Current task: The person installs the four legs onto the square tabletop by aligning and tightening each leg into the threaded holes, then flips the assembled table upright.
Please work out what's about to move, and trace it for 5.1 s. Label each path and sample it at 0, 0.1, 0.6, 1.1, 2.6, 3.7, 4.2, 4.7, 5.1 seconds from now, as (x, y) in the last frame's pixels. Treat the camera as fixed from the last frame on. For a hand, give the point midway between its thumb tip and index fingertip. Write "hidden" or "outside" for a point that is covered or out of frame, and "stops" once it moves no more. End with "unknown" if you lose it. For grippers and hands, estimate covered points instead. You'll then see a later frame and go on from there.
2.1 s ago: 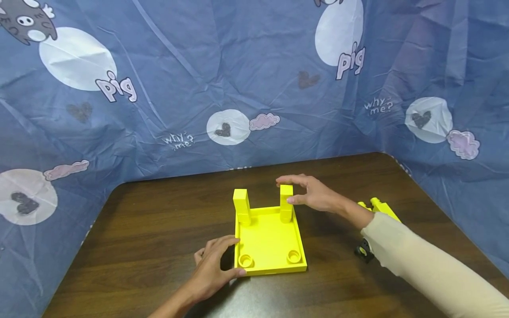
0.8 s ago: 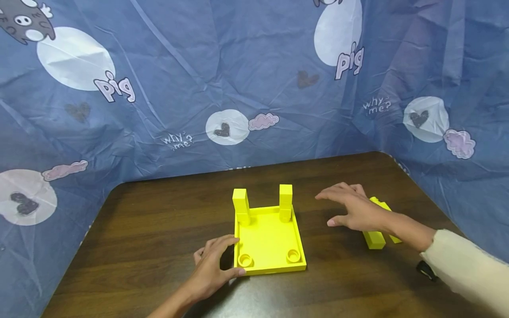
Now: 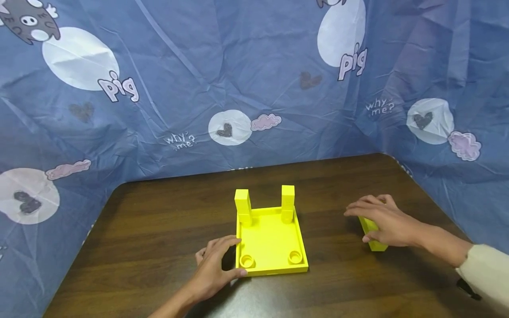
yellow square table leg: (371, 228) (371, 228) (371, 228) (372, 228) (358, 226) (334, 223) (321, 222) (312, 225) (303, 233)
right hand: (345, 224) (350, 226) (368, 228) (369, 229) (352, 217) (327, 218) (318, 217) (311, 216) (304, 223)

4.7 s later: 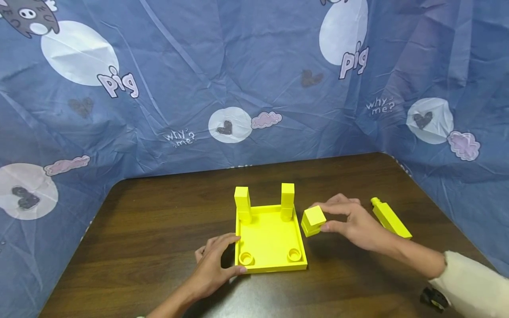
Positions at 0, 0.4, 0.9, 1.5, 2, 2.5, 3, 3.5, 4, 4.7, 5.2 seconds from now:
yellow square table leg: (313, 222) (304, 229) (299, 240) stops
right hand: (311, 214) (303, 221) (299, 228) (298, 231) (295, 233) (292, 226) (291, 223) (291, 225) (288, 220) (289, 225) (287, 228)

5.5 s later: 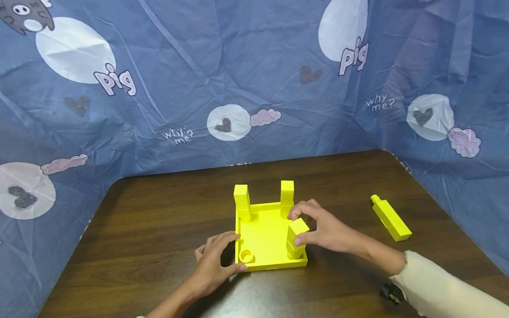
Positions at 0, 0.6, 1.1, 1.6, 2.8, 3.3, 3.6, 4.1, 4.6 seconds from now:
right hand: (288, 228) (286, 227) (289, 227) (286, 226) (287, 230) (288, 230) (291, 225) (312, 225) (335, 225)

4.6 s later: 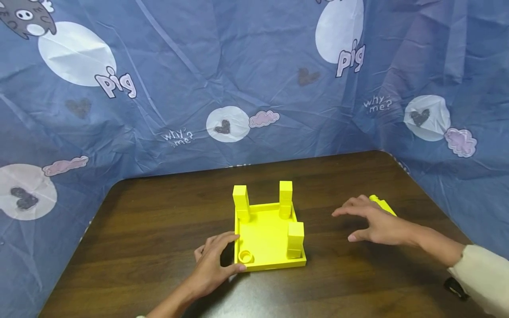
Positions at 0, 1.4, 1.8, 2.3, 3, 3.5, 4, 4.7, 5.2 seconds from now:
yellow square table leg: (386, 208) (386, 208) (389, 218) (385, 219) (382, 222) (370, 208) (354, 205) (328, 196) (300, 200)
right hand: (333, 225) (383, 216) (381, 217) (379, 221) (376, 214) (365, 204) (349, 204) (327, 194) (299, 198)

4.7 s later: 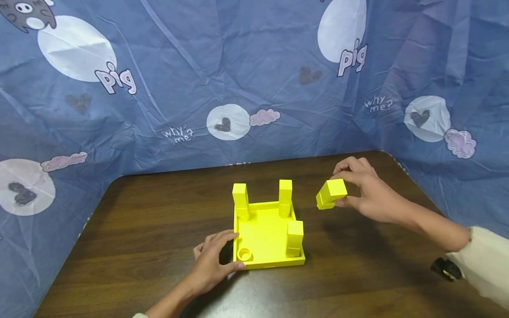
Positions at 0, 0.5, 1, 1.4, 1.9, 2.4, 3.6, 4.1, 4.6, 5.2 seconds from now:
yellow square table leg: (331, 194) (301, 196) (272, 210) (251, 221) (241, 236) (242, 242) stops
right hand: (327, 194) (299, 196) (268, 209) (249, 220) (239, 228) (241, 233) (231, 227) stops

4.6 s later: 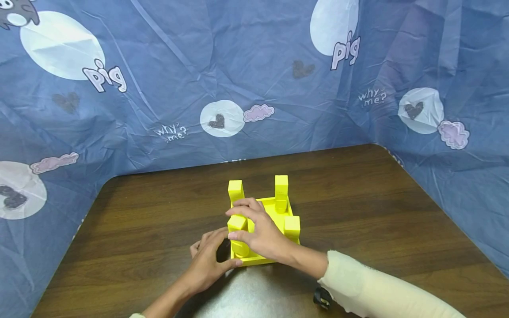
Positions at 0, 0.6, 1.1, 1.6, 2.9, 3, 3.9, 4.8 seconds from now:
right hand: (226, 223) (225, 224) (231, 229) (228, 224) (231, 234) stops

